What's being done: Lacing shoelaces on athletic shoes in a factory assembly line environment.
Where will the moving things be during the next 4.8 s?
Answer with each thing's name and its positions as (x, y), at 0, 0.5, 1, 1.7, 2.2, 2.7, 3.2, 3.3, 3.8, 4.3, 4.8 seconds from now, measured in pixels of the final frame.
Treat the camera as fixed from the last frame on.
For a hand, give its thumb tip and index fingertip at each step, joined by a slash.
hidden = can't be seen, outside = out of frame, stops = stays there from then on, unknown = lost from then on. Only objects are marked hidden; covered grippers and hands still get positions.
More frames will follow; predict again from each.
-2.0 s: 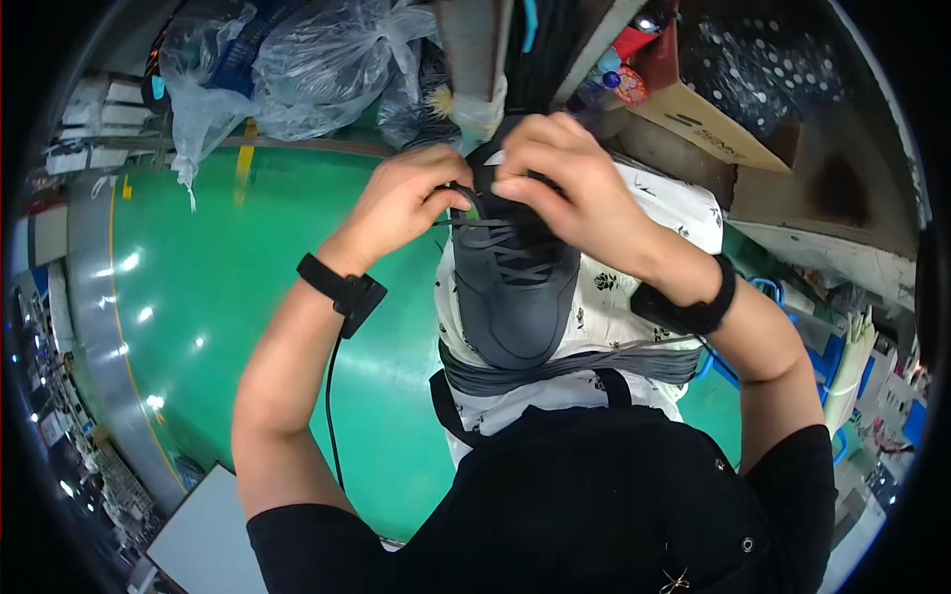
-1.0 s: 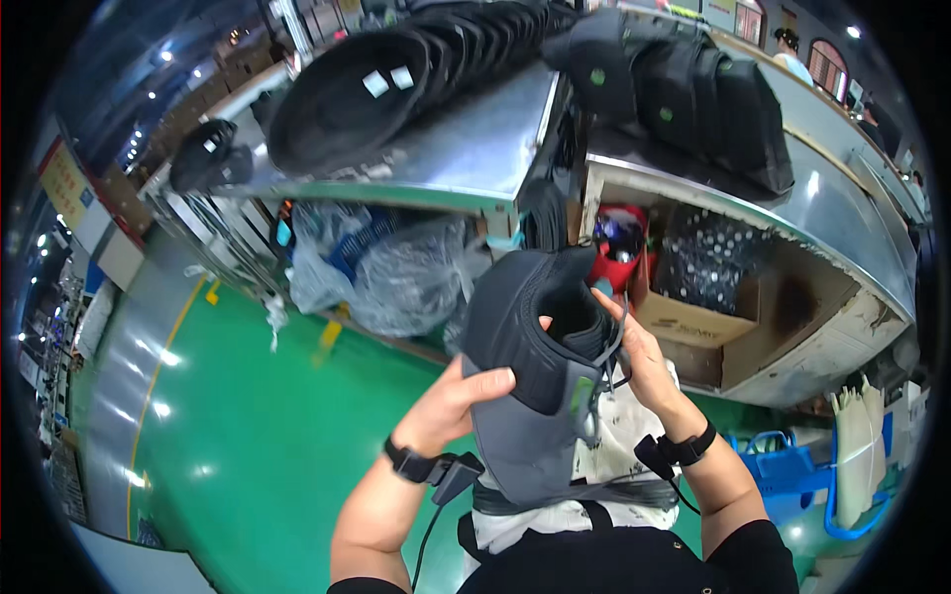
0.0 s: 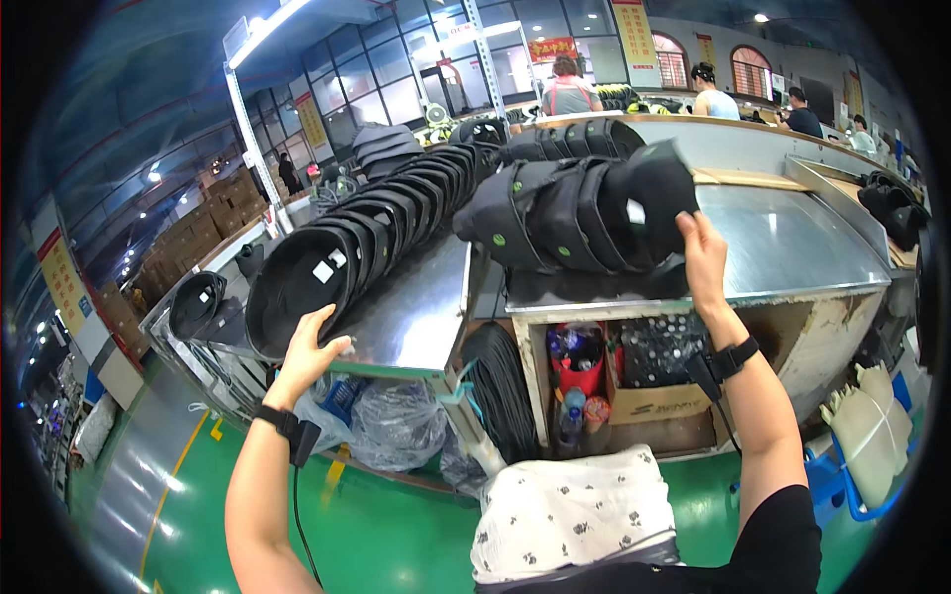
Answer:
gray shoe upper with green accents: (297, 290) (306, 316) (306, 316) hidden hidden hidden hidden hidden hidden hidden hidden
gray shoe upper with green accents: (651, 200) (541, 492) (519, 520) (516, 516) stops
gray shoelace: hidden hidden hidden (573, 548) (478, 553) outside outside outside (589, 577) stops
left hand: (343, 342)/(332, 308) (505, 496)/(469, 420) (503, 486)/(490, 478) (501, 502)/(478, 473) (309, 587)/(313, 584) outside outside (362, 581)/(360, 583) (498, 529)/(499, 530) (491, 534)/(490, 537) (493, 532)/(489, 536)
right hand: (682, 214)/(687, 231) (563, 416)/(545, 428) (525, 486)/(541, 459) (600, 533)/(602, 536) (717, 388)/(708, 380) unknown

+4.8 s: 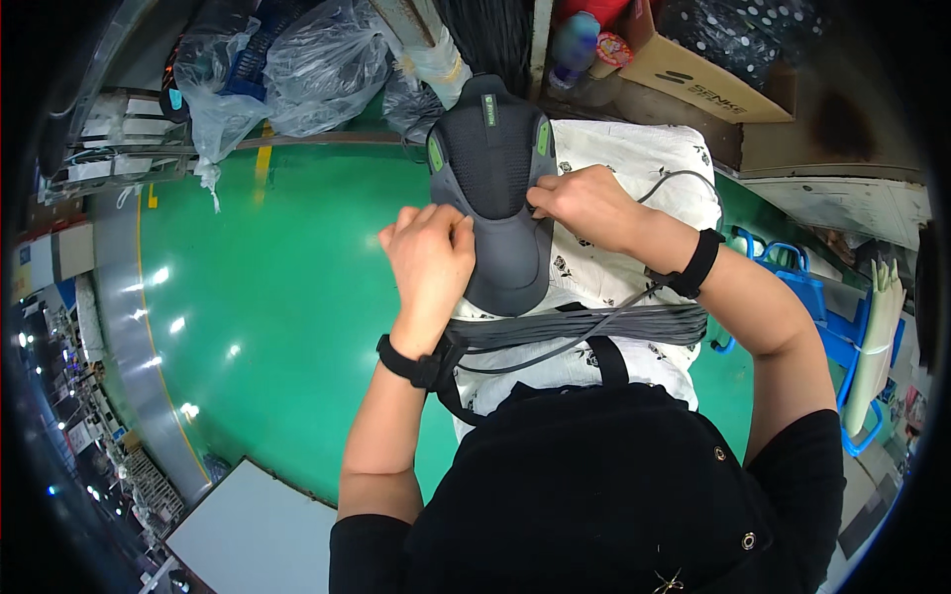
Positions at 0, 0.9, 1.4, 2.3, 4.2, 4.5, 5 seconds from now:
gray shoelace: (609, 319) (593, 322) (578, 329) (666, 183) (491, 216) stops
left hand: (465, 221)/(459, 229) (455, 218)/(448, 204) (469, 194)/(460, 197) (432, 221)/(428, 212) (230, 241)/(232, 224) (169, 350)/(169, 342) (207, 227)/(215, 209)
right hand: (550, 214)/(549, 207) (538, 208)/(539, 191) (519, 164)/(513, 165) (455, 244)/(453, 251) (881, 131)/(847, 111) (547, 230)/(540, 215) (532, 226)/(537, 221)

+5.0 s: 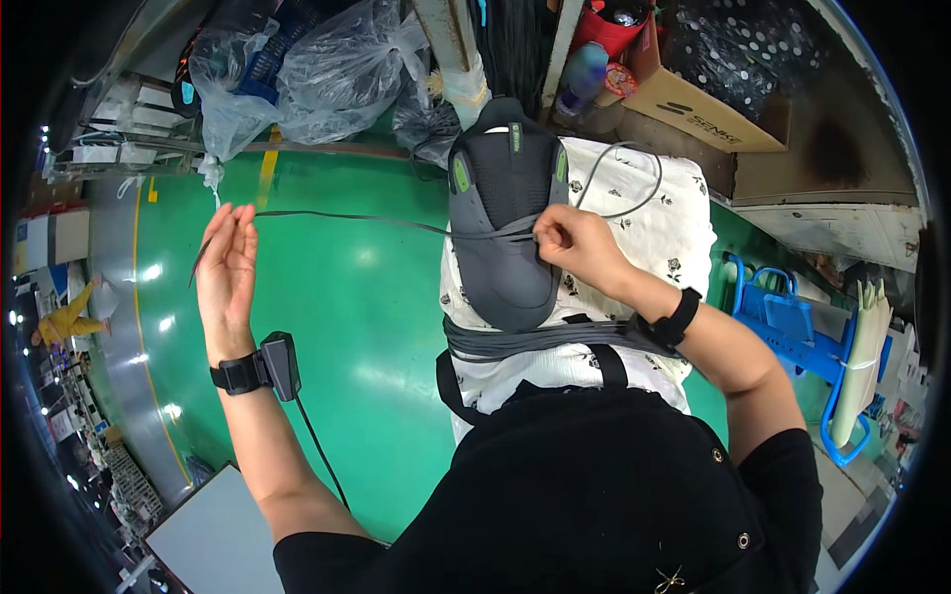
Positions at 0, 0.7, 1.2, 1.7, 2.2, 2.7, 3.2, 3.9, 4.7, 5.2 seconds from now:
gray shoe upper with green accents: (507, 218) (511, 216) (506, 216) (502, 218) (505, 220) (503, 211) (524, 224) (524, 224) (520, 206) (526, 202)
gray shoelace: (505, 232) (510, 229) (513, 224) (509, 226) (510, 230) (486, 230) (623, 203) (502, 223) (511, 219) (515, 219)
left hand: (222, 222)/(230, 206) (259, 278)/(258, 271) (462, 227)/(461, 232) (467, 230)/(463, 231) (469, 224)/(463, 219) (472, 202)/(465, 211) (483, 180)/(483, 170) (233, 267)/(237, 257) (456, 213)/(451, 217) (476, 205)/(476, 188)
right hand: (541, 244)/(545, 240) (580, 189)/(569, 190) (547, 216)/(556, 215) (561, 210)/(548, 190) (543, 224)/(550, 215) (494, 278)/(508, 270) (497, 211)/(498, 232) (747, 167)/(741, 152) (567, 192)/(563, 187) (564, 194)/(551, 177)

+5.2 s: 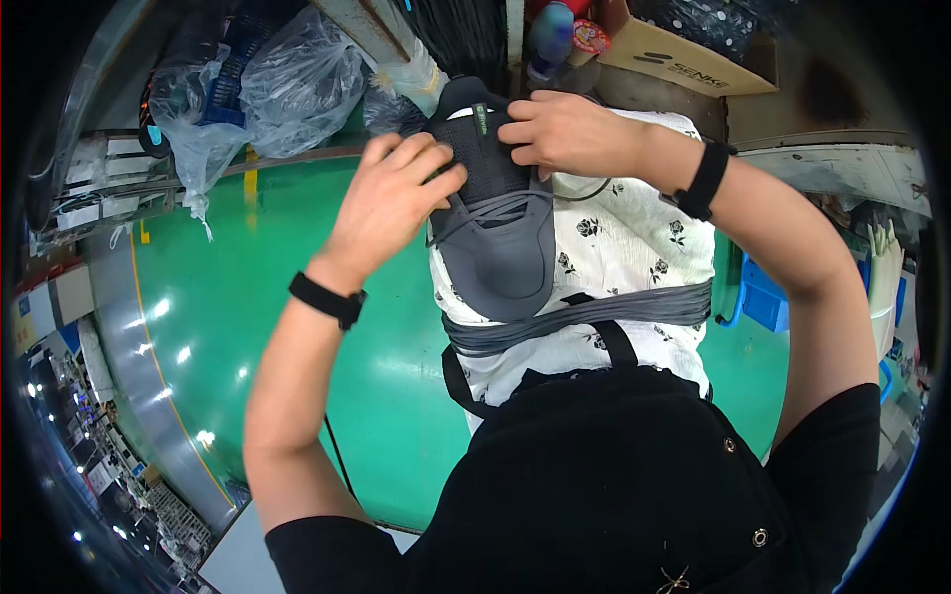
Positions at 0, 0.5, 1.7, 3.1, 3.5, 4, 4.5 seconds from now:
gray shoe upper with green accents: (492, 205) (487, 193) (530, 203) (505, 199) (495, 204) stops
left hand: (452, 202)/(447, 184) (456, 163)/(455, 168) (468, 180)/(470, 179) (465, 179)/(467, 163) (469, 191)/(462, 181) (467, 190)/(459, 177) (477, 192)/(469, 172)
right hand: (545, 172)/(528, 156) (510, 191)/(517, 187) (551, 214)/(548, 215) (499, 171)/(500, 169) (496, 165)/(503, 167) (511, 162)/(508, 158) (510, 172)/(504, 162)

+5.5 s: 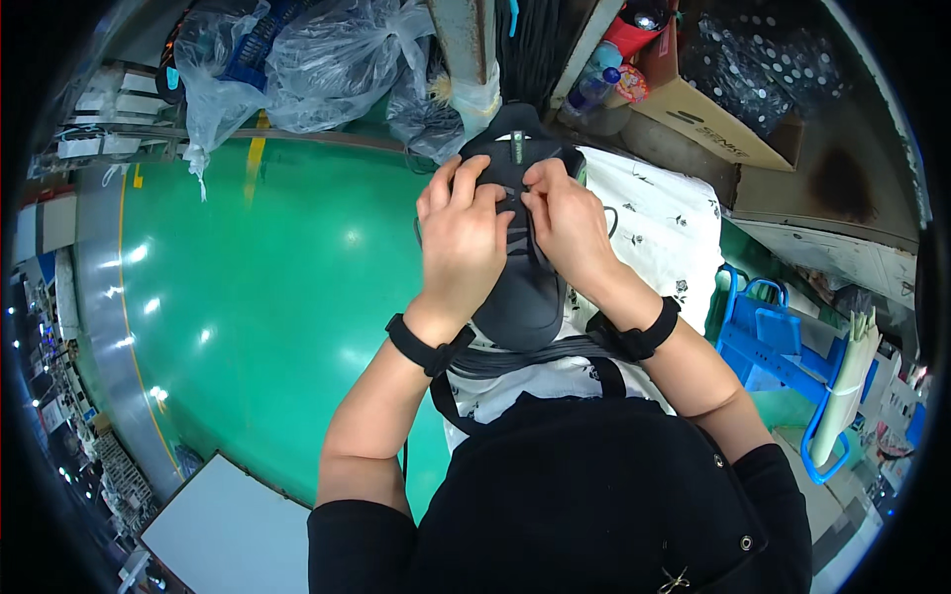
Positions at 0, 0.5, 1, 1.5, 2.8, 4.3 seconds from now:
gray shoelace: (519, 238) (526, 231) (530, 235) (528, 240) (532, 239) (539, 236)
left hand: (503, 214)/(496, 199) (443, 201)/(444, 198) (216, 254)/(216, 256) (505, 286)/(503, 277) (508, 266)/(514, 255) (525, 255)/(515, 252)
right hand: (529, 198)/(534, 183) (612, 148)/(608, 134) (782, 197)/(776, 180) (552, 285)/(555, 272) unknown

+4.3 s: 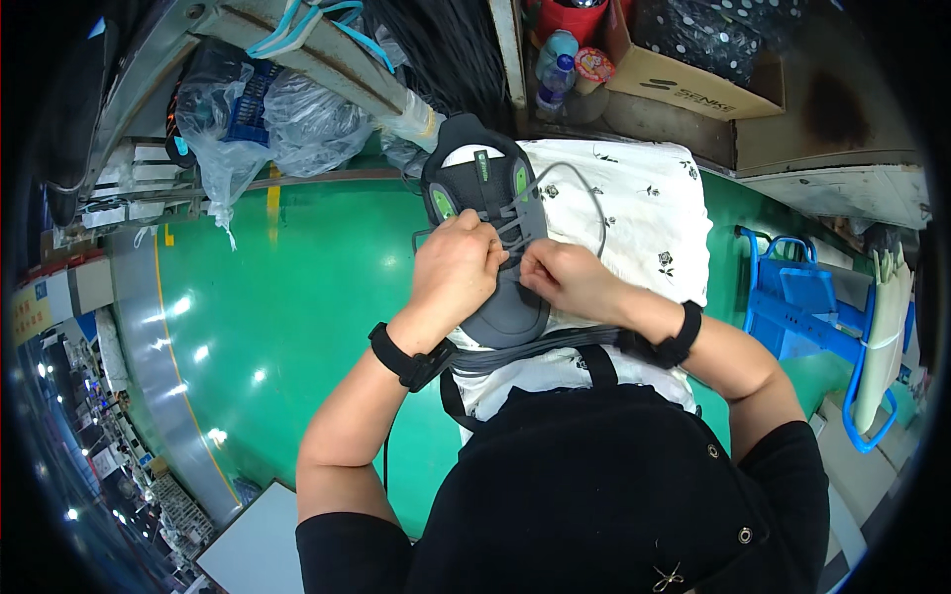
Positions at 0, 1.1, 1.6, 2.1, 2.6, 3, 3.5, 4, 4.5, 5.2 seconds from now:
gray shoelace: (510, 233) (487, 240) (507, 237) (493, 237) (493, 236) (486, 238) (490, 237) (490, 237) (505, 233) (495, 235)
left hand: (498, 253)/(488, 252) (444, 258)/(438, 258) (472, 252)/(464, 249) (235, 307)/(239, 300) (467, 245)/(465, 237) (451, 252)/(441, 246) (463, 257)/(452, 246) (452, 248)/(457, 241) (446, 262)/(457, 233) (443, 224)/(439, 230)
right hand: (529, 277)/(532, 269) (515, 229)/(513, 216) (553, 230)/(557, 221) (549, 190)/(548, 191) (516, 236)/(529, 232) (548, 232)/(542, 228) (728, 170)/(712, 172) (681, 191)/(669, 183) (778, 169)/(768, 160) (543, 198)/(544, 199)

